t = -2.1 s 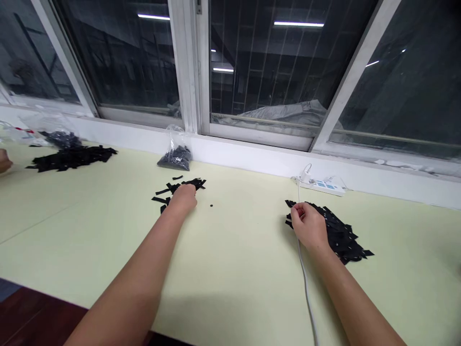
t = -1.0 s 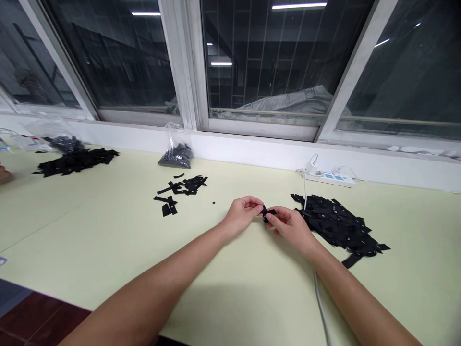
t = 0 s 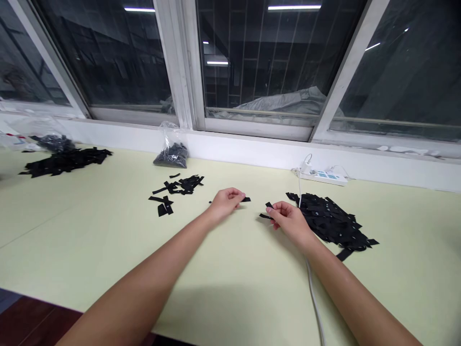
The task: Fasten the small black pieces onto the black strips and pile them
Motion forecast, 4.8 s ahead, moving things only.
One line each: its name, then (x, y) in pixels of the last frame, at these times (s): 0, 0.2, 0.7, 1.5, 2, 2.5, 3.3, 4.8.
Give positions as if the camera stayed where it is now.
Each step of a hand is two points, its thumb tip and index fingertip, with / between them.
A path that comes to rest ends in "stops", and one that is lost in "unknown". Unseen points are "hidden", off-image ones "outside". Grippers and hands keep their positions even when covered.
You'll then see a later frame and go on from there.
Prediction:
black fabric strip: (245, 200) (219, 196) hidden hidden hidden hidden hidden hidden
left hand: (246, 195)/(243, 198) (223, 188)/(221, 191) (192, 189)/(193, 185) (265, 211)/(264, 210) (264, 211)/(260, 216) (266, 215)/(268, 217) (264, 220)/(265, 228) (257, 215)/(265, 214)
right hand: (265, 206)/(273, 213) (266, 206)/(273, 214) (268, 207)/(273, 212) (270, 205)/(275, 208) (271, 207)/(276, 199) (269, 215)/(260, 214) (269, 218)/(260, 218) (274, 214)/(270, 214)

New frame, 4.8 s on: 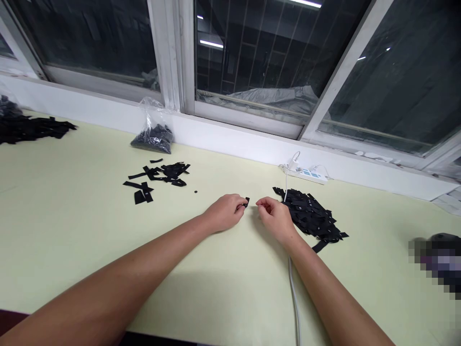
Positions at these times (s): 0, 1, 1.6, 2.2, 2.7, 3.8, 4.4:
left hand: (244, 208)/(251, 207) (245, 206)/(251, 197) (248, 213)/(251, 201) (250, 201)/(252, 201) (255, 206)/(257, 208) (253, 203)/(254, 204) (255, 202)/(255, 204)
right hand: (261, 207)/(256, 208) (257, 200)/(254, 197) (253, 209)/(253, 208) (261, 201)/(262, 203) (256, 205)/(255, 205) (257, 203)/(258, 204) (256, 203)/(253, 204)

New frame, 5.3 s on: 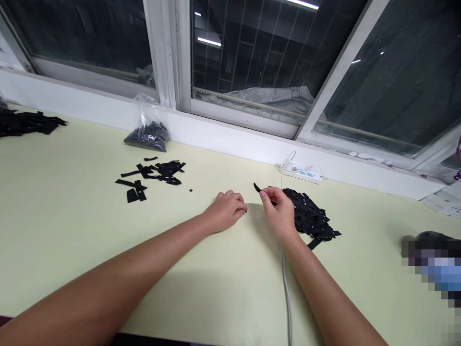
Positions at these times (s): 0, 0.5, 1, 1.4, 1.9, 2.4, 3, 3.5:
black fabric strip: (258, 188) (249, 195) stops
left hand: (244, 210)/(247, 215) (243, 206)/(242, 208) (248, 204)/(249, 200) (252, 201)/(249, 201) (248, 201)/(246, 200) (250, 201)/(248, 199) (247, 198)/(246, 195) (249, 199)/(246, 196)
right hand: (263, 193)/(261, 195) (253, 198)/(253, 200) (249, 201)/(249, 203) (248, 202)/(248, 203) (249, 202)/(249, 203) (250, 201)/(251, 204) (252, 199)/(252, 199) (252, 201)/(252, 200)

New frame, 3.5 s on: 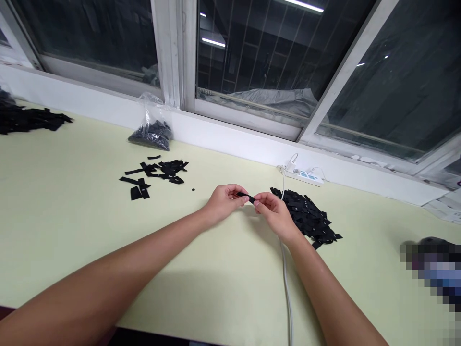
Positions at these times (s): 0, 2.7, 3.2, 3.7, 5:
left hand: (251, 200)/(248, 196) (242, 201)/(244, 197) unknown

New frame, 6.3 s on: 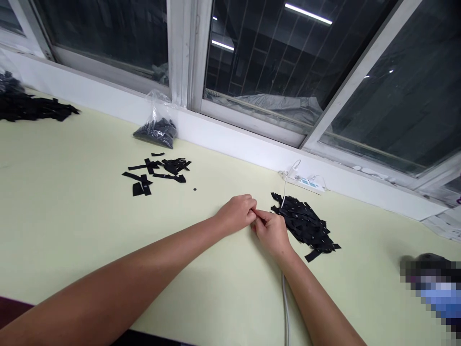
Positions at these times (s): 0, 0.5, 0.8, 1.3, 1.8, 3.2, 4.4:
black fabric strip: hidden hidden hidden (254, 209) (258, 204) (260, 200) (260, 205)
left hand: (249, 212)/(251, 217) (249, 212)/(250, 216) (249, 213)/(250, 216) (248, 207)/(253, 208) (244, 198)/(247, 200) (260, 206)/(259, 203) (258, 205)/(257, 208)
right hand: (257, 217)/(248, 221) (257, 218)/(250, 225) (258, 218)/(252, 228) (257, 215)/(253, 219) (258, 208)/(257, 214) (261, 206)/(258, 206) (262, 209)/(257, 207)

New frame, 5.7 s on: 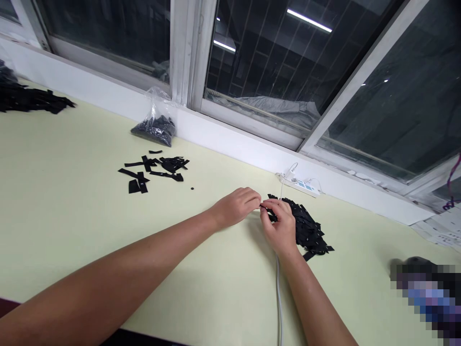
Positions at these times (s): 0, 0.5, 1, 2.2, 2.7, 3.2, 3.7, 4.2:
black fabric strip: (266, 210) (267, 212) (264, 210) (259, 211) (258, 212) (260, 212) (260, 209) (257, 205)

